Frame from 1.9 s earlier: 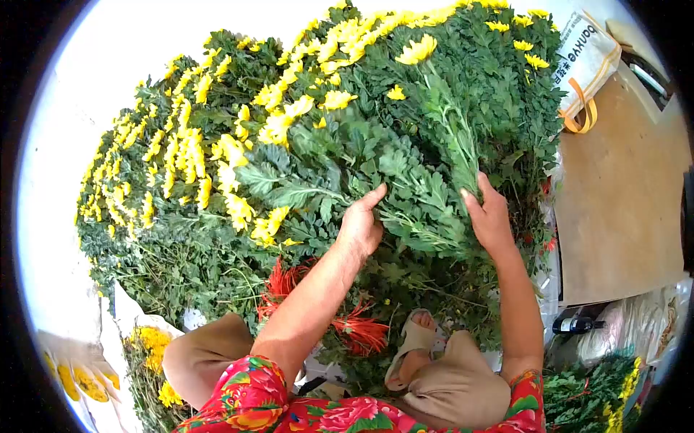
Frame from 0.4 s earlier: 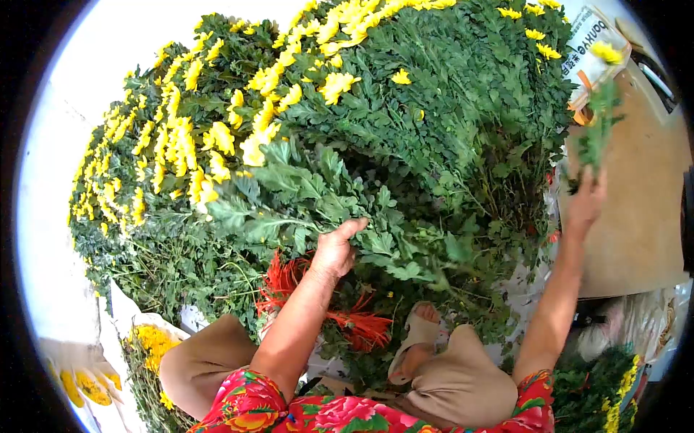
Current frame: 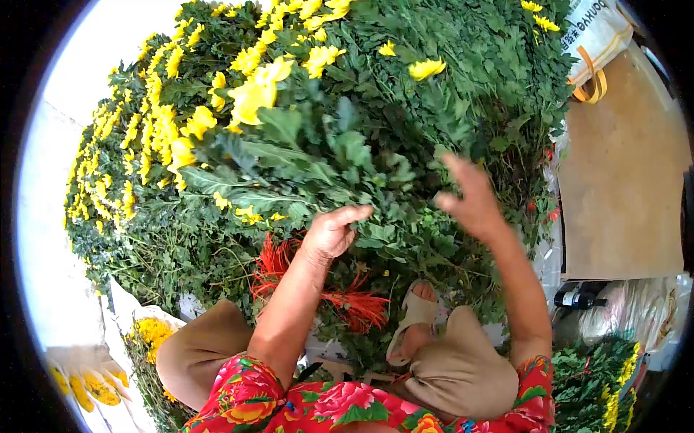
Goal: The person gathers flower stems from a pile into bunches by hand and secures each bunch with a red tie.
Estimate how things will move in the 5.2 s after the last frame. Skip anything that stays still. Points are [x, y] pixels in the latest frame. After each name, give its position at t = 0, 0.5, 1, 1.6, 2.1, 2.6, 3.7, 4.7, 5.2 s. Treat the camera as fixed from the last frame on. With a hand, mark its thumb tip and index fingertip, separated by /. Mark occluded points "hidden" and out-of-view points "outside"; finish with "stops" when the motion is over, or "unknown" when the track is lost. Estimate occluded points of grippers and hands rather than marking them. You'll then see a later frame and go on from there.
bunch of yellow chrysanthemums: [309, 173] [326, 186] [321, 193] [315, 194] [321, 195] [316, 196] [338, 195] [300, 176] [343, 174]
yellow chrysanthemum stem: [445, 119] [412, 203] [419, 237] [477, 197] [505, 94] hidden hidden hidden hidden
handful of yellow chrysanthemums: hidden hidden hidden hidden hidden [420, 136] [463, 121] [459, 121] hidden
leafy stem with small yellow bloom: hidden hidden hidden hidden hidden hidden hidden [380, 150] [393, 164]
left hand: [361, 205]/[367, 202] [345, 209]/[350, 206] [358, 229]/[360, 222] [352, 227]/[358, 225] [362, 231]/[368, 228] [364, 227]/[372, 225] [399, 237]/[396, 219] [352, 182]/[370, 170] [390, 220]/[410, 212]
right hand: [438, 199]/[448, 157] [436, 260]/[440, 239] [455, 219]/[463, 200] [516, 200]/[518, 187] [502, 122]/[528, 99] [448, 198]/[449, 185] [467, 208]/[492, 182] [480, 217]/[502, 183] [404, 228]/[422, 193]

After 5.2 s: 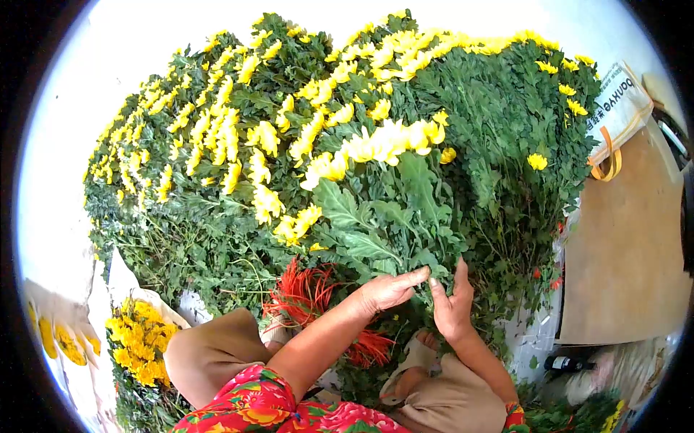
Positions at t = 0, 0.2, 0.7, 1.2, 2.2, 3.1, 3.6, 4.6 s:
bunch of yellow chrysanthemums: [390, 222] [383, 229] [334, 230] [318, 222] [324, 223] [372, 217] [367, 229] [386, 229]
leafy stem with small yellow bloom: [431, 221] [432, 225] [435, 233] [411, 242] [488, 196] [488, 196] [488, 196] hidden
left hand: [423, 269]/[439, 266] [429, 274]/[442, 277] [367, 268]/[383, 264] [338, 263]/[360, 255] [347, 253]/[370, 250] [406, 258]/[417, 255] [389, 257]/[397, 254] [408, 244]/[409, 243]
right hand: [435, 277]/[453, 251] [426, 282]/[443, 254] [427, 292]/[441, 271] [414, 301]/[412, 288] [424, 295]/[429, 278] [406, 299]/[423, 263] [409, 317]/[414, 280] [504, 259]/[511, 232]

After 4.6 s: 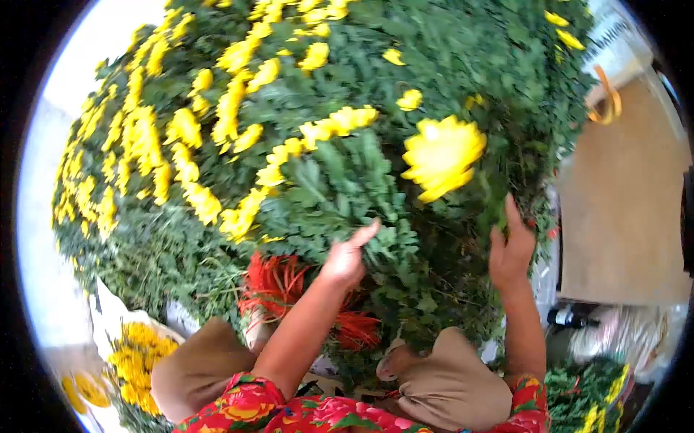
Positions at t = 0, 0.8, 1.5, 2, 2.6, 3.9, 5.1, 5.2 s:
bunch of yellow chrysanthemums: [342, 206] [339, 206] [340, 221] [327, 219] [337, 213] [332, 214] [319, 219] [322, 217]
yellow chrysanthemum stem: hidden hidden hidden hidden [432, 97] [450, 99] [355, 171] hidden
left hand: [371, 221]/[375, 216] [366, 224]/[372, 219] [366, 234]/[373, 222] [358, 230]/[368, 230] [361, 232]/[366, 230] [357, 225]/[363, 222] [340, 230]/[354, 223] [346, 237]/[361, 226]
right hand: [497, 229]/[504, 195] [420, 241]/[426, 202] [428, 267]/[423, 236] [394, 291]/[378, 258] [464, 155]/[471, 141] [450, 156]/[457, 140] [405, 231]/[404, 190] [391, 243]/[387, 205]

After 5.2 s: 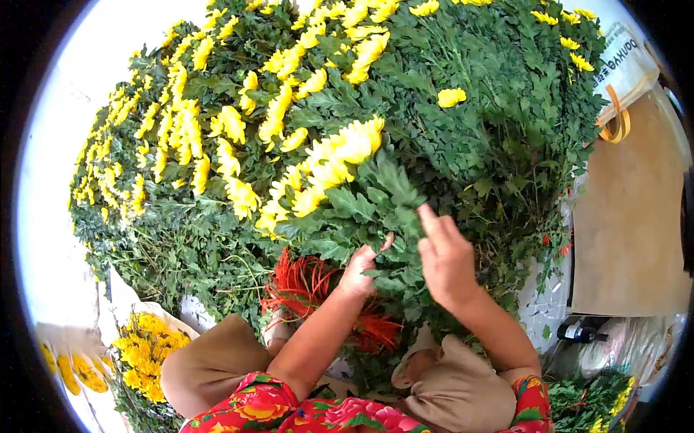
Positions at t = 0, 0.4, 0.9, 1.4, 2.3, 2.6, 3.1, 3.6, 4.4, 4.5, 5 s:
bunch of yellow chrysanthemums: [363, 216] [367, 220] [360, 213] [361, 210] [354, 215] [352, 215] [353, 215] [331, 214] [290, 289] [306, 286] hidden
yellow chrysanthemum stem: [468, 135] [468, 135] [506, 113] [448, 55] hidden hidden hidden hidden hidden hidden hidden
handful of yellow chrysanthemums: hidden hidden [415, 101] [415, 101] [423, 112] [403, 133] [401, 139] [428, 105] hidden hidden hidden
left hand: [383, 236]/[395, 228] [393, 238]/[397, 225] [373, 242]/[384, 235] [373, 242]/[382, 238] [369, 235]/[381, 232] [367, 242]/[382, 236] [371, 237]/[386, 235] [344, 237]/[364, 226] [289, 341]/[343, 309] [332, 348]/[386, 317] [499, 287]/[526, 210]
right hand: [425, 241]/[425, 206] [410, 244]/[405, 217] [517, 173]/[517, 150] [469, 115]/[473, 89] [481, 152]/[480, 125] [452, 172]/[453, 141] [431, 188]/[444, 142] [495, 200]/[509, 135] [416, 363]/[441, 321] [413, 380]/[418, 335] unknown

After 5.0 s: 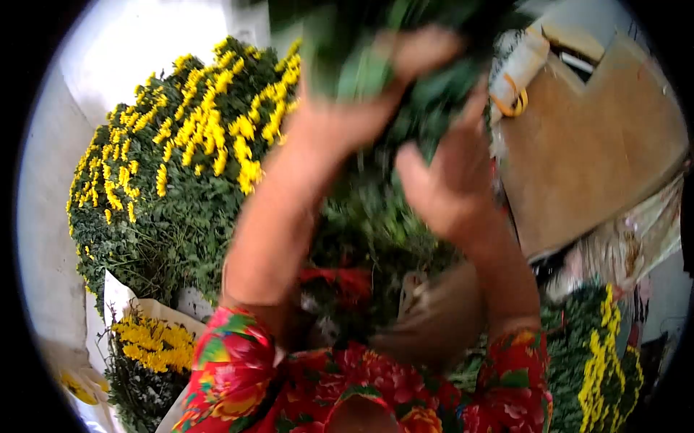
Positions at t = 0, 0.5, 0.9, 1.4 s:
bunch of yellow chrysanthemums: [401, 70] [447, 220] [364, 261] [351, 268]
left hand: [381, 133]/[380, 109] [424, 208]/[440, 172] [384, 250]/[392, 224] [346, 287]/[356, 205]
right hand: [404, 153]/[463, 71] [346, 251]/[368, 215] [351, 360]/[349, 345] [397, 289]/[389, 234]

